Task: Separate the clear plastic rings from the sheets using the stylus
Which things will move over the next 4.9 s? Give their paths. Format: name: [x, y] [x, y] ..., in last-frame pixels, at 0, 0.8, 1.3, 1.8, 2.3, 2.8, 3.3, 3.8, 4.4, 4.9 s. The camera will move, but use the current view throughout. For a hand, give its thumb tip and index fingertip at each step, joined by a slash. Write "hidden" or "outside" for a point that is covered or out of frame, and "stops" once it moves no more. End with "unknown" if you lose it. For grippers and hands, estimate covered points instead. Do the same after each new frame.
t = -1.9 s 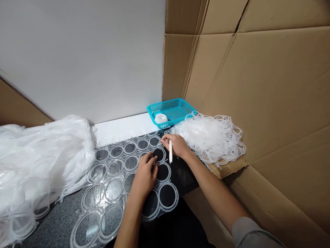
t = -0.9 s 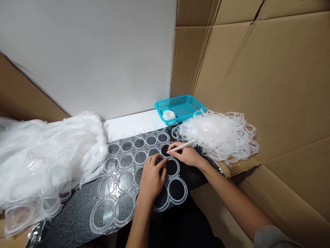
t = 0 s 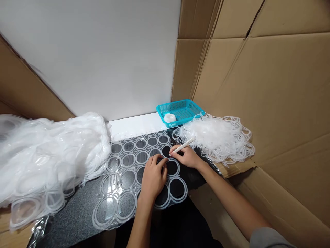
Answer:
white stylus: [183, 146] [173, 147] [182, 145] [184, 146] [185, 151] [183, 144] [176, 159] [184, 121] [245, 109] [159, 141]
clear plastic ring: [167, 151] [166, 150] [167, 151] [167, 151] [167, 151] [167, 151] [167, 151] [178, 127] [224, 120] hidden
left hand: [165, 165]/[170, 159] [164, 166]/[169, 162] [164, 165]/[167, 157] [166, 165]/[168, 157] [166, 164]/[168, 159] [165, 165]/[170, 159] [164, 164]/[168, 159] [164, 164]/[168, 160] [164, 164]/[167, 160] [156, 176]/[159, 166]
right hand: [171, 153]/[170, 156] [167, 145]/[160, 146] [171, 153]/[168, 155] [172, 152]/[169, 154] [171, 151]/[166, 151] [171, 153]/[169, 155] [170, 155]/[164, 153] [182, 118]/[177, 118] [226, 113]/[222, 117] [153, 154]/[152, 157]

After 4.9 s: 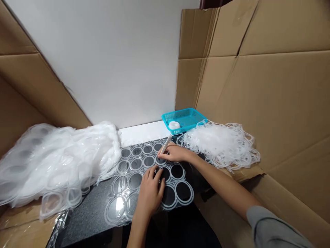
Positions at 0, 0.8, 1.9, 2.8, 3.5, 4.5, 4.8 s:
white stylus: [165, 145] hidden [159, 150] [161, 156] [156, 154] [145, 156] [147, 168]
left hand: [162, 178]/[165, 169] [166, 174]/[168, 166] [150, 179]/[152, 172] [152, 179]/[152, 169] [153, 177]/[154, 168] [140, 183]/[141, 173] [140, 183]/[140, 172]

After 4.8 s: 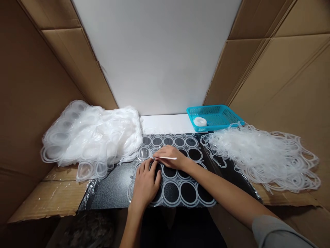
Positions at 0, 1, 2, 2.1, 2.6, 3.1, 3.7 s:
white stylus: [166, 158] [174, 138] [154, 144] [154, 144] [155, 152] [161, 129] [157, 132]
left hand: [158, 170]/[159, 160] [158, 171]/[159, 164] [146, 170]/[146, 160] [146, 170]/[147, 161] [146, 170]/[146, 162] [145, 170]/[145, 163] [156, 160]/[159, 158]
right hand: [155, 159]/[152, 159] [167, 134]/[161, 131] [144, 155]/[143, 157] [145, 156]/[143, 158] [148, 150]/[143, 150] [151, 134]/[148, 135] [147, 141]/[147, 143]

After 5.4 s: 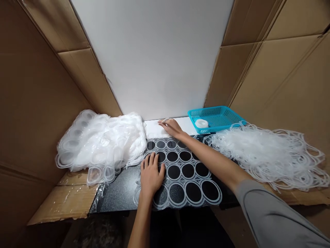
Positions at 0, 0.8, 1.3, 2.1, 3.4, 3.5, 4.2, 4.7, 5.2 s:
white stylus: hidden [169, 143] [171, 125] [266, 120] [180, 136] [180, 137] [180, 139] [189, 132] [191, 133]
clear plastic ring: hidden hidden hidden hidden [173, 142] [173, 142] [173, 141] [179, 133] [182, 142]
left hand: [162, 163]/[159, 154] [163, 165]/[165, 156] [162, 165]/[164, 156] [163, 162]/[163, 157] [177, 166]/[179, 156] [177, 166]/[179, 157] [177, 166]/[179, 158] [176, 166]/[179, 158] [175, 165]/[177, 160]

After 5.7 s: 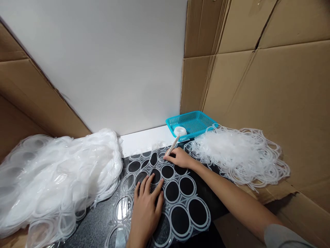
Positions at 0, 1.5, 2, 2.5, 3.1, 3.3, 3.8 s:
white stylus: [173, 145] hidden hidden [131, 89] [243, 135] [236, 173] [221, 240]
clear plastic sheet of rings: [157, 194] hidden hidden [155, 188] [156, 186] [158, 196] [159, 201]
clear plastic ring: [164, 158] hidden hidden [116, 113] [231, 132] hidden hidden

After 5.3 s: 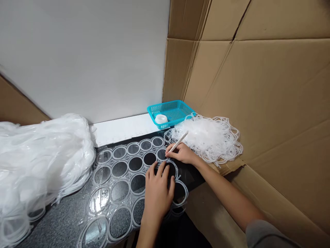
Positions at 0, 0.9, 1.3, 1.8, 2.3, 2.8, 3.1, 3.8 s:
white stylus: [178, 143] [177, 148] [178, 143] [179, 143] [182, 145] [177, 154] [177, 150] [180, 142]
left hand: [171, 176]/[172, 166] [170, 175]/[170, 166] [169, 177]/[171, 171] [171, 175]/[173, 169] [175, 175]/[174, 168] [174, 174]/[173, 169] [174, 174]/[175, 174] [173, 181]/[175, 177]
right hand: [165, 155]/[166, 155] [163, 156]/[162, 158] [164, 155]/[166, 158] [166, 155]/[166, 158] [168, 156]/[166, 159] [166, 159]/[162, 160] [168, 155]/[164, 156] [172, 143]/[168, 145]

